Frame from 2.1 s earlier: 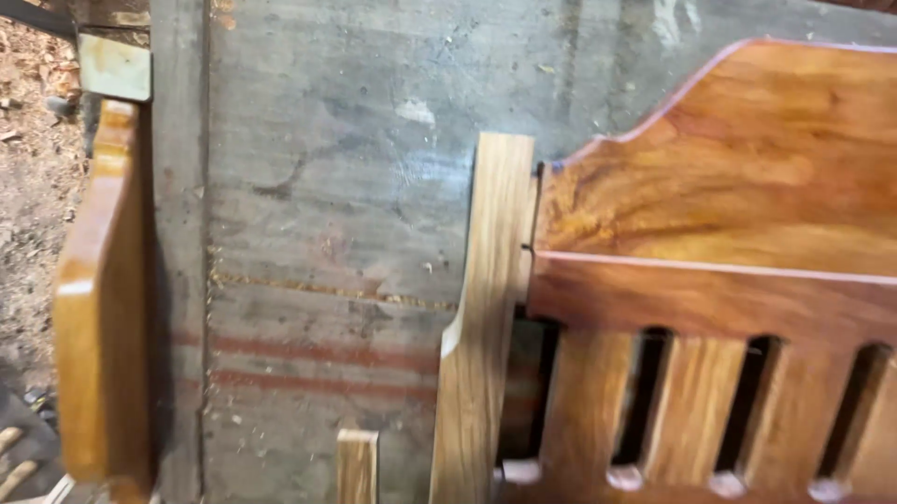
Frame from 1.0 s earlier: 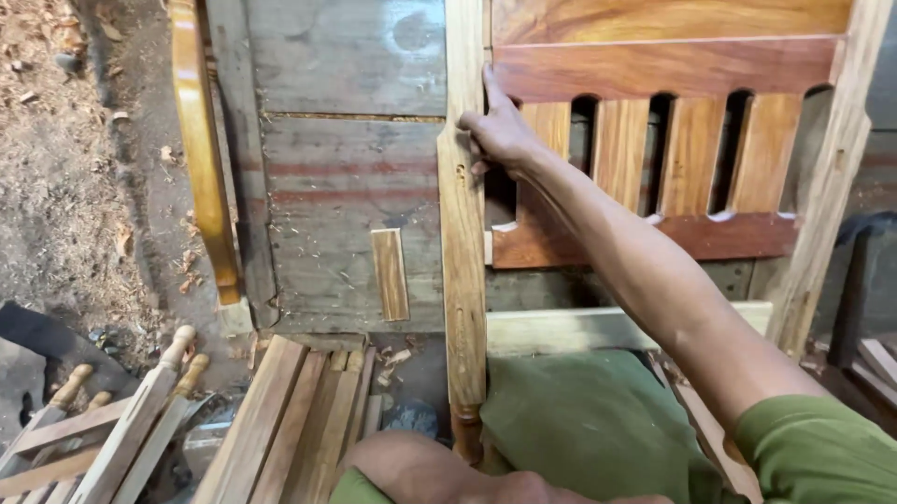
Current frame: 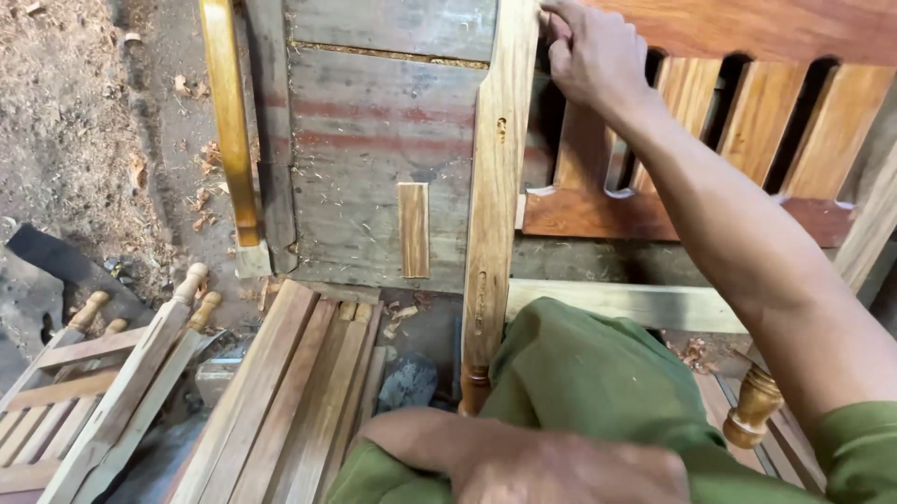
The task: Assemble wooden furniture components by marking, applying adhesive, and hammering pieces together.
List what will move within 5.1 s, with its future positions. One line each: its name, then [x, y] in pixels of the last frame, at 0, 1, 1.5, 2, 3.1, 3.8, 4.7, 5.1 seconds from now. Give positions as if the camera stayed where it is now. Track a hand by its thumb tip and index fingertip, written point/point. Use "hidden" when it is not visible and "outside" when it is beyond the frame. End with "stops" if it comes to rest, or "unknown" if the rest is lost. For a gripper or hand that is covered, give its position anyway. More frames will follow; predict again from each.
pale wood block with reddish adhesive: hidden hidden hidden outside outside outside [613, 199] [593, 198]
blue-handled chisel: hidden hidden hidden outside outside outside [765, 368] [804, 250]
right hand: [566, 49]/[551, 34] [535, 46]/[537, 41] [626, 226]/[602, 248] [889, 389]/[863, 383] outside outside [717, 326]/[730, 311] [766, 237]/[761, 218]

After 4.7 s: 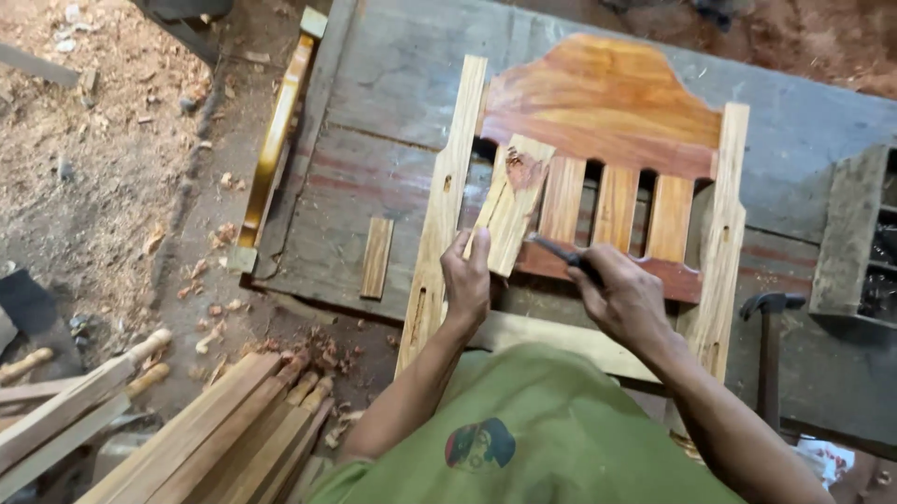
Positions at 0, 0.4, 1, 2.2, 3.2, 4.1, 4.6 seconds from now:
pale wood block with reddish adhesive: [509, 206] [496, 204] [482, 204] [316, 284] [315, 290] stops
blue-handled chisel: [577, 260] [578, 177] [536, 169] [463, 249] [470, 244] [463, 246] [476, 232]
left hand: [477, 229]/[489, 236] [468, 237]/[474, 240] [457, 234]/[461, 236] [304, 327]/[319, 326] [306, 327]/[319, 327] [304, 320]/[317, 321] [310, 330]/[322, 332]
right hand: [568, 273]/[574, 260] [573, 190]/[566, 177] [536, 181]/[527, 174] [452, 261]/[461, 255] [470, 253]/[470, 255] [463, 254]/[464, 252] [480, 241]/[473, 242]

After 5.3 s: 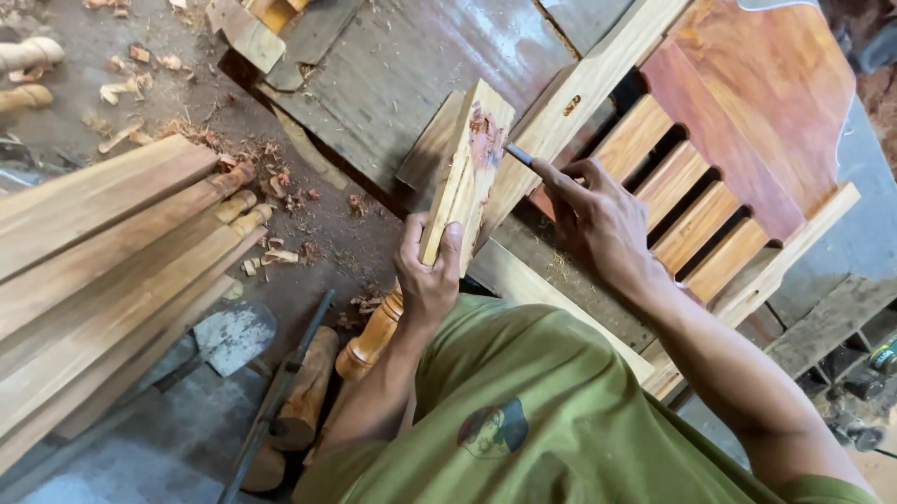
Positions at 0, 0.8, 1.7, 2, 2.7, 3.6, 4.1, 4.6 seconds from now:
pale wood block with reddish adhesive: [468, 176] [499, 192] [457, 165] [448, 165] [435, 165] [435, 159] [421, 161] [422, 162]
blue-handled chisel: [551, 174] [578, 181] [578, 204] [579, 203] [588, 189] [574, 190] [587, 176] [590, 169]
left hand: [456, 226]/[450, 228] [485, 242]/[478, 237] [447, 219]/[439, 216] [438, 220]/[432, 218] [425, 220]/[418, 215] [425, 213]/[421, 212] [417, 214]/[401, 205] [416, 214]/[412, 215]
right hand: [551, 192]/[535, 168] [574, 193]/[555, 177] [569, 216]/[561, 201] [577, 217]/[562, 204] [588, 205]/[569, 192] [576, 203]/[576, 203] [596, 189]/[594, 192] [604, 188]/[595, 182]

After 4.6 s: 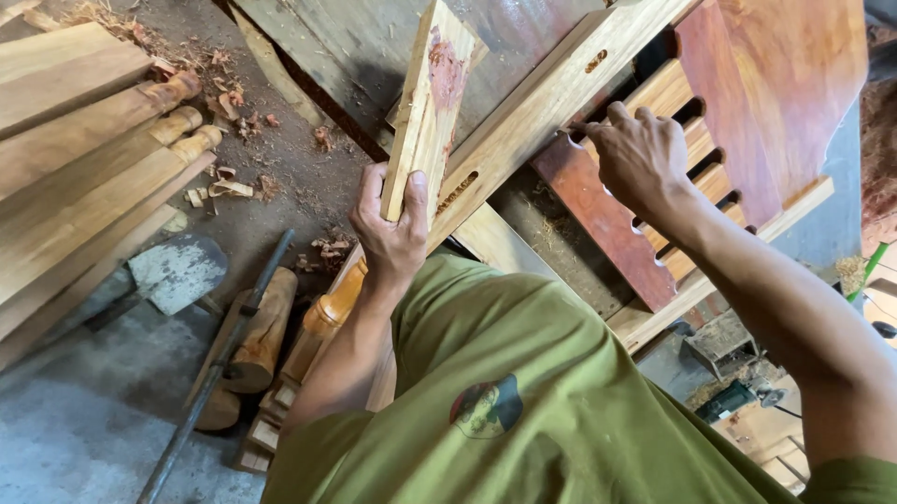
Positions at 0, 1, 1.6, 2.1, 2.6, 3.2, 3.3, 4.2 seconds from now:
pale wood block with reddish adhesive: [429, 112] [439, 109] [431, 116] [417, 115] [425, 119] [534, 198] [554, 217] [707, 363]
blue-handled chisel: [605, 136] [600, 139] [607, 135] [607, 153] [627, 133] [615, 258] [630, 265] [748, 375]
left hand: [419, 176]/[411, 175] [430, 175]/[417, 168] [421, 181]/[408, 170] [409, 181]/[397, 175] [419, 189]/[410, 182] [495, 230]/[482, 223] [513, 250]/[497, 244] [638, 392]/[649, 405]
right hand: [618, 159]/[608, 151] [605, 154]/[600, 153] [611, 164]/[608, 160] [614, 171]/[588, 155] [621, 149]/[615, 144] [608, 266]/[623, 246] [618, 274]/[632, 259] [743, 387]/[743, 367]

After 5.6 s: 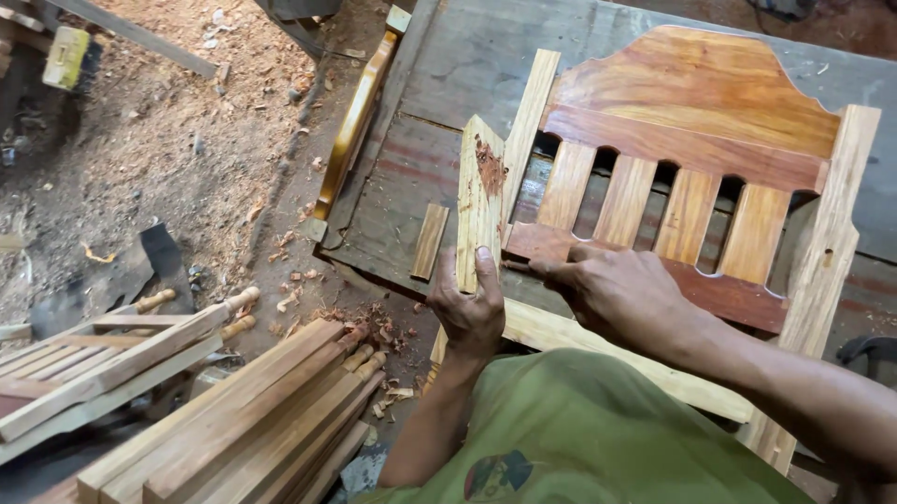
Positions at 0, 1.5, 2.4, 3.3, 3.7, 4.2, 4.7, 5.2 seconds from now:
pale wood block with reddish adhesive: [481, 204] [425, 161] [422, 186] [400, 181] [393, 184] [390, 190] [416, 173] [428, 163]
blue-handled chisel: [551, 272] [575, 132] [562, 116] [561, 96] [570, 90] [588, 82] [480, 132] [469, 129]
left hand: [475, 252]/[463, 251] [423, 195]/[419, 192] [424, 218]/[408, 209] [400, 211]/[385, 209] [387, 208]/[391, 214] [384, 215]/[392, 223] [405, 199]/[410, 205] [422, 196]/[414, 195]
right hand: [565, 293]/[570, 296] [570, 148]/[565, 145] [562, 125]/[563, 125] [532, 126]/[561, 111] [560, 96]/[569, 104] [577, 86]/[581, 85] [485, 137]/[479, 137] [479, 139]/[459, 132]

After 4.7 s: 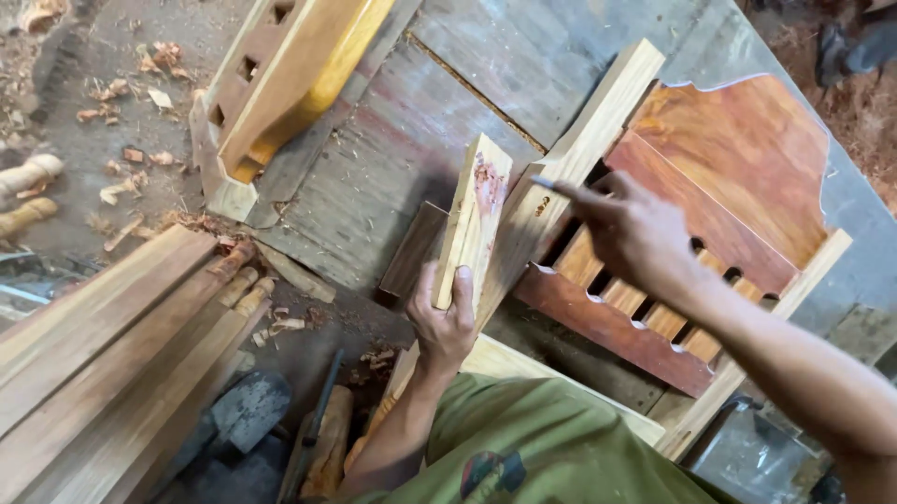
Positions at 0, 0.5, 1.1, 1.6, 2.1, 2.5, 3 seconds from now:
pale wood block with reddish adhesive: [472, 224] [499, 221] [520, 240] [491, 210] [473, 212] [466, 211] [455, 209]
blue-handled chisel: [583, 196] [569, 185] [603, 217] [673, 155] [655, 145] [658, 139] [673, 123]
left hand: [454, 271]/[448, 264] [481, 273]/[467, 264] [497, 291]/[481, 276] [475, 263]/[458, 257] [461, 261]/[448, 256] [457, 265]/[441, 257] [447, 264]/[420, 252]
right hand: [591, 212]/[575, 199] [577, 206]/[553, 184] [610, 232]/[588, 219] [668, 165]/[655, 158] [657, 162]/[636, 145] [660, 156]/[635, 141] [661, 126]/[670, 140]

